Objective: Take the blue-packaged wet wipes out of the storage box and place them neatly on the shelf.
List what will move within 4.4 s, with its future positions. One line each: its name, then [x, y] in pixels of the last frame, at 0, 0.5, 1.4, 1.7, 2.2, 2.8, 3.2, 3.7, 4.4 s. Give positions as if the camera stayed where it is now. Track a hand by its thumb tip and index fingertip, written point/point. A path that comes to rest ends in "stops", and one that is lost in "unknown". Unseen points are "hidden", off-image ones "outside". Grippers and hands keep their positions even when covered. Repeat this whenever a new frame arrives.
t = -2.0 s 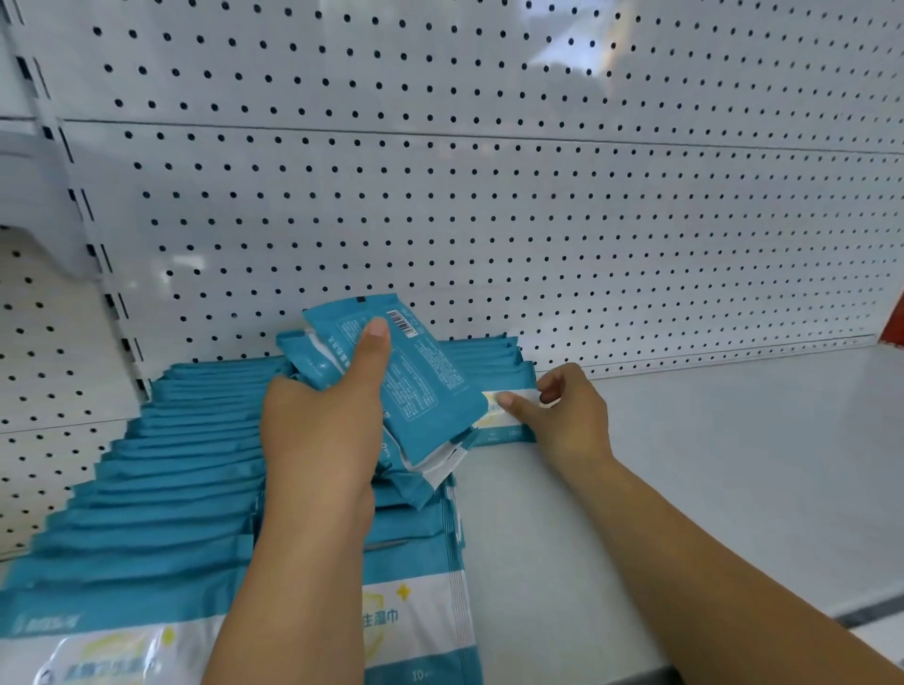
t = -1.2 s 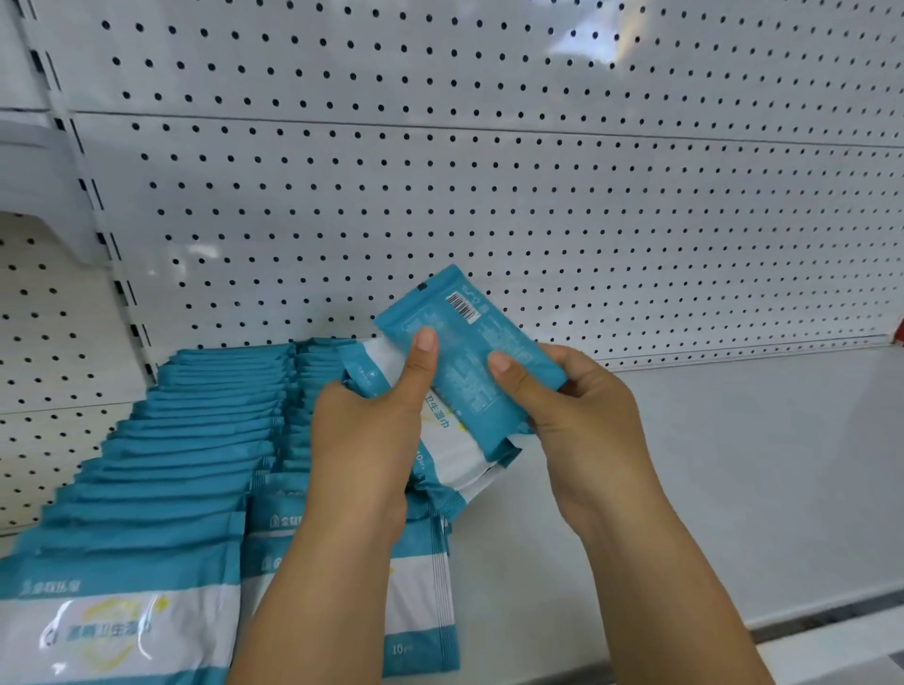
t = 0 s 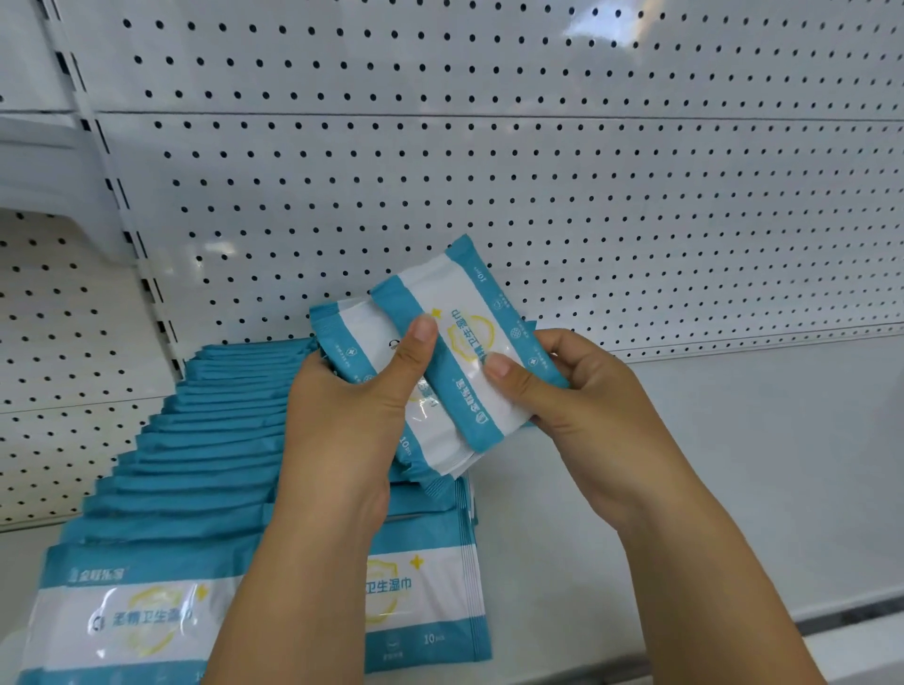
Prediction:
teal wet wipes pack: [468, 340] [524, 378] [554, 400] [513, 400] [516, 411] [516, 411] [516, 411] [516, 411] hidden
teal wet wipes pack: [395, 381] [437, 394] [400, 387] [399, 384] [407, 382] [466, 392] [482, 381] [575, 381] [541, 429]
teal wet wipes pack: hidden hidden hidden hidden hidden hidden [465, 456] [412, 409] [417, 403]
left hand: [432, 327]/[410, 318] [494, 363]/[457, 339] [409, 334]/[369, 339] [405, 326]/[366, 336] [407, 321]/[383, 336] [455, 353]/[462, 353] [472, 376]/[452, 363] [397, 369]/[361, 369] [394, 362]/[361, 361]
right hand: [494, 367]/[496, 348] [546, 336]/[525, 342] [570, 384]/[585, 376] [540, 385]/[546, 381] [555, 341]/[583, 331] [496, 393]/[483, 400] [519, 379]/[512, 386] [610, 369]/[621, 352] [544, 447]/[571, 382]

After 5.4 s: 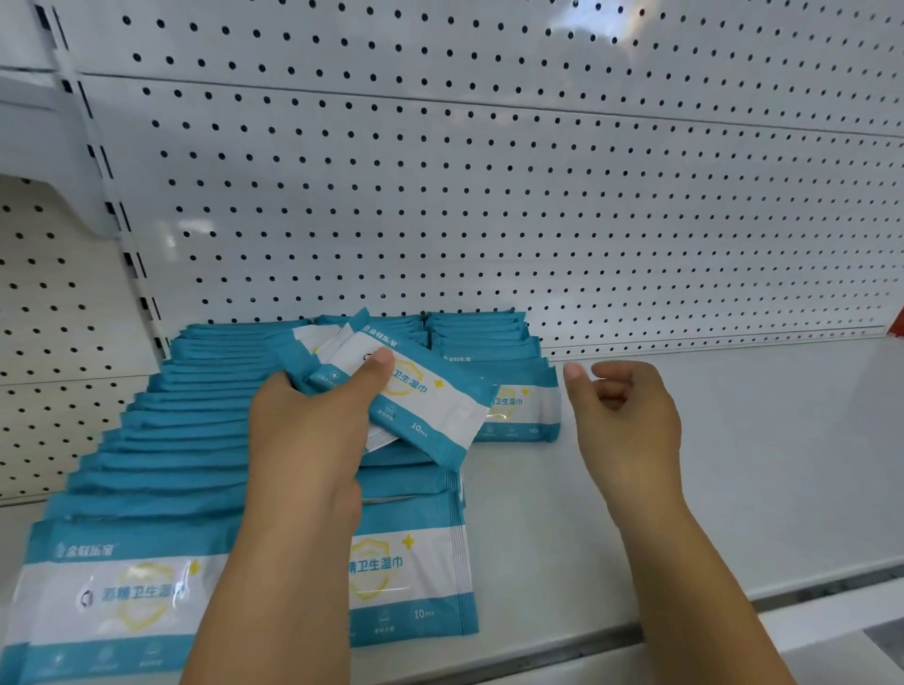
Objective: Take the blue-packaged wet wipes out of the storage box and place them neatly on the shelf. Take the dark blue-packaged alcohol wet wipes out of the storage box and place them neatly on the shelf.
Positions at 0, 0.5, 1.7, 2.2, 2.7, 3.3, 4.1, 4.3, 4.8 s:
teal wet wipes pack: [410, 387] [474, 388] [512, 419] [521, 425] [521, 425] hidden hidden hidden hidden
teal wet wipes pack: [311, 353] [376, 353] [402, 372] [421, 372] [509, 432] [527, 435] [487, 446] stops
left hand: [387, 350]/[361, 346] [417, 350]/[409, 345] [399, 350]/[406, 339] [404, 343]/[432, 328] [505, 389]/[508, 385] [511, 448]/[476, 399] [571, 441]/[541, 401] [750, 477]/[690, 413] outside
right hand: [573, 360]/[592, 369] [516, 391]/[517, 372] [525, 410]/[557, 421] [564, 369]/[587, 374] [541, 369]/[522, 364] [540, 424]/[588, 442] [639, 427]/[640, 404] [816, 528]/[791, 467] outside

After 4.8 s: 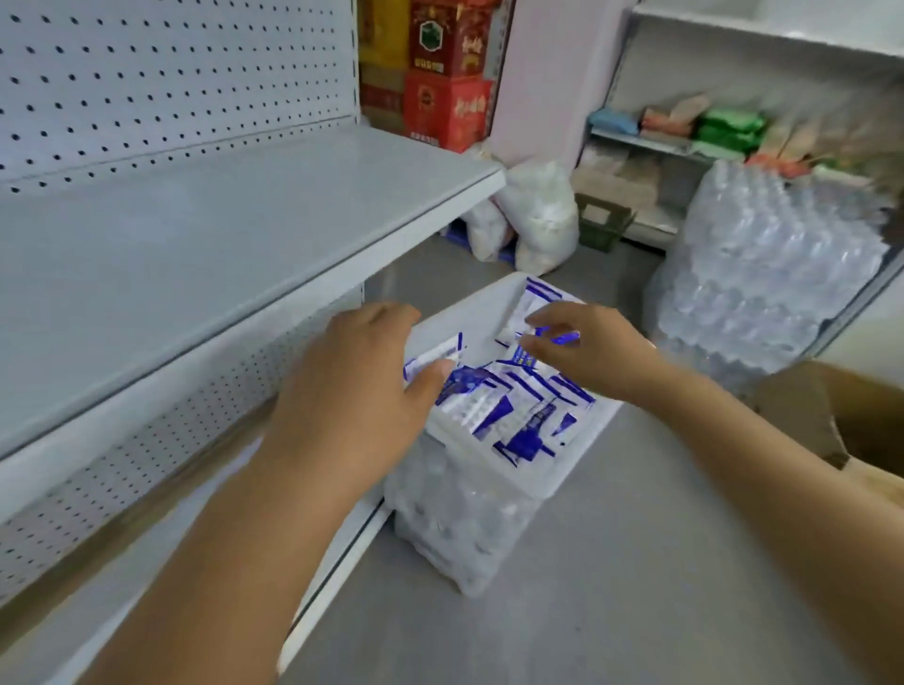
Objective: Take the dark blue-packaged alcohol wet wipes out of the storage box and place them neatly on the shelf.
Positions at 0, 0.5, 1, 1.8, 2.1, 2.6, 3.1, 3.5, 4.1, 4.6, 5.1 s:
dark blue alcohol wipes pack: [463, 381] [463, 381] [452, 373] [510, 334] [439, 282] [115, 205] outside outside outside outside outside
dark blue alcohol wipes pack: hidden hidden hidden hidden [445, 338] [205, 303] outside outside outside outside outside
dark blue alcohol wipes pack: hidden hidden hidden hidden hidden [219, 335] outside outside outside outside outside
left hand: [443, 355]/[415, 314] [444, 412]/[433, 377] [448, 399]/[437, 388] [460, 351]/[429, 347] [442, 291]/[424, 293] [157, 231]/[139, 239] outside outside outside outside outside
right hand: [520, 342]/[525, 328] [502, 379]/[518, 371] [458, 371]/[485, 382] [531, 337]/[534, 350] [477, 291]/[467, 302] [229, 228]/[236, 237] outside outside outside outside outside

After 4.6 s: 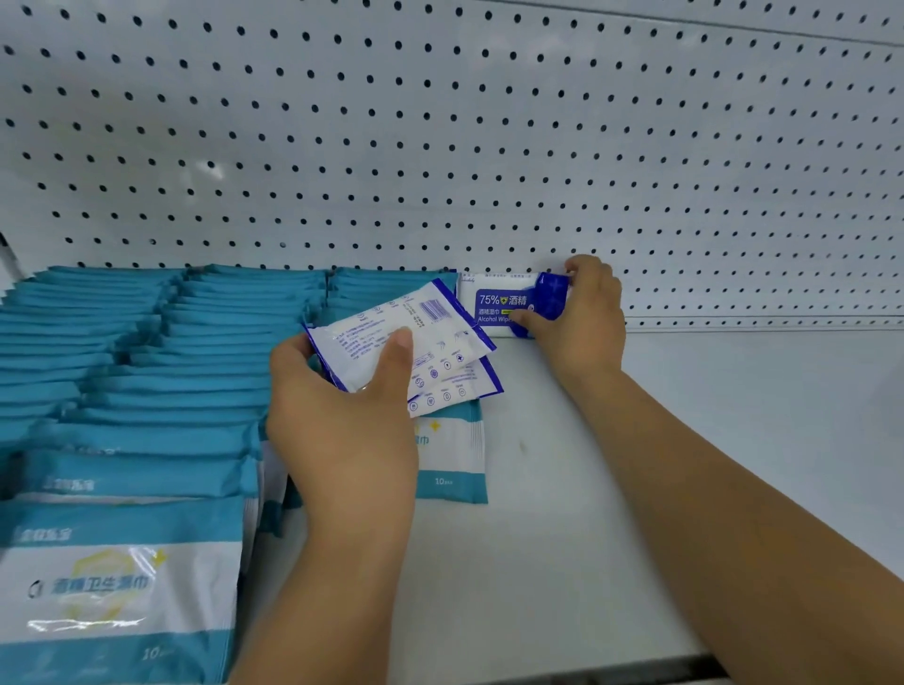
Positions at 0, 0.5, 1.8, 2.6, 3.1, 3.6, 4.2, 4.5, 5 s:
dark blue alcohol wipes pack: [511, 304] [511, 281] stops
dark blue alcohol wipes pack: [401, 339] [408, 340] [434, 291] [435, 322] [505, 365] [499, 313] [542, 307] [530, 324] [517, 326]
dark blue alcohol wipes pack: [452, 387] [465, 402] [441, 385] [362, 346] [419, 373] [420, 344] [410, 342] stops
left hand: [402, 330]/[339, 334] [429, 320]/[363, 316] [375, 314]/[405, 344] [398, 326]/[371, 302] [473, 338]/[445, 332] [420, 317]/[415, 312] [383, 321]/[363, 307] [374, 318]/[361, 307] [376, 319]/[367, 311]
right hand: [515, 314]/[563, 272] [456, 322]/[446, 318] [548, 253]/[514, 290] [530, 294]/[513, 263] [528, 265]/[529, 254] [511, 282]/[505, 292] [539, 308]/[555, 273] [537, 318]/[548, 288] [529, 313]/[575, 307]

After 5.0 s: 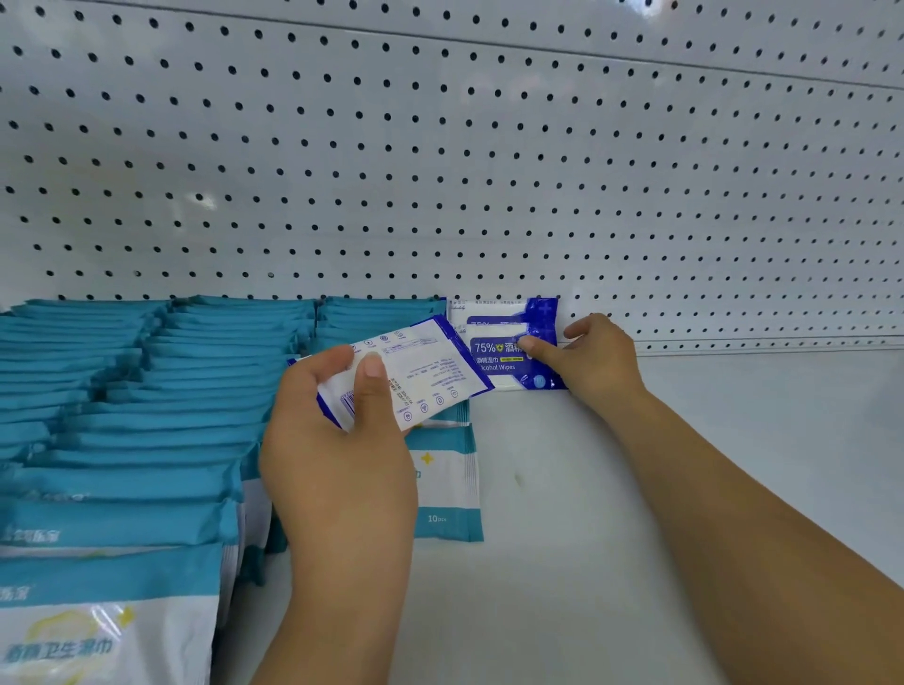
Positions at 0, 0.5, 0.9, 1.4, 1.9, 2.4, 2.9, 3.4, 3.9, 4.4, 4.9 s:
dark blue alcohol wipes pack: [508, 356] [510, 334] [493, 343] [493, 343] [493, 343] [493, 343] [493, 343] hidden hidden hidden hidden
dark blue alcohol wipes pack: [403, 374] [404, 377] [409, 371] [431, 344] [458, 341] [552, 313] [516, 363] [502, 341] stops
left hand: [365, 351]/[356, 342] [366, 353]/[357, 346] [367, 357]/[355, 343] [397, 330]/[374, 323] [383, 342]/[407, 371] [439, 386]/[394, 349] [452, 429]/[396, 371] [455, 430]/[402, 378] [460, 412]/[424, 367] [852, 661]/[740, 519] outside
right hand: [520, 340]/[566, 333] [537, 326]/[568, 335] [555, 290]/[569, 295] [488, 346]/[477, 314] [507, 304]/[492, 305] [570, 277]/[581, 281] [522, 357]/[537, 331] [517, 341]/[532, 301] [543, 340]/[568, 293] outside outside

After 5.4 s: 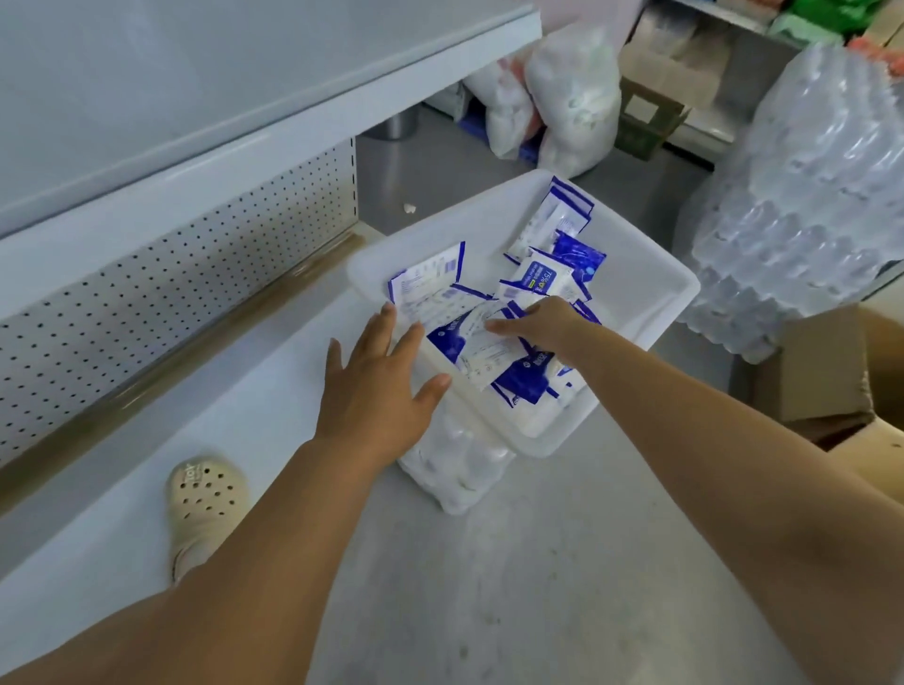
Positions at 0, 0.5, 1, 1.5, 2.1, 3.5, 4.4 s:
dark blue alcohol wipes pack: [489, 346] [509, 327] [462, 341] [235, 285] outside outside outside
dark blue alcohol wipes pack: hidden hidden [469, 364] [125, 361] hidden hidden outside
left hand: [445, 368]/[416, 313] [451, 371]/[416, 309] [440, 383]/[434, 322] [122, 267]/[178, 296] unknown
right hand: [486, 320]/[525, 324] [516, 305]/[539, 300] [485, 295]/[484, 304] [291, 278]/[305, 263] outside outside outside

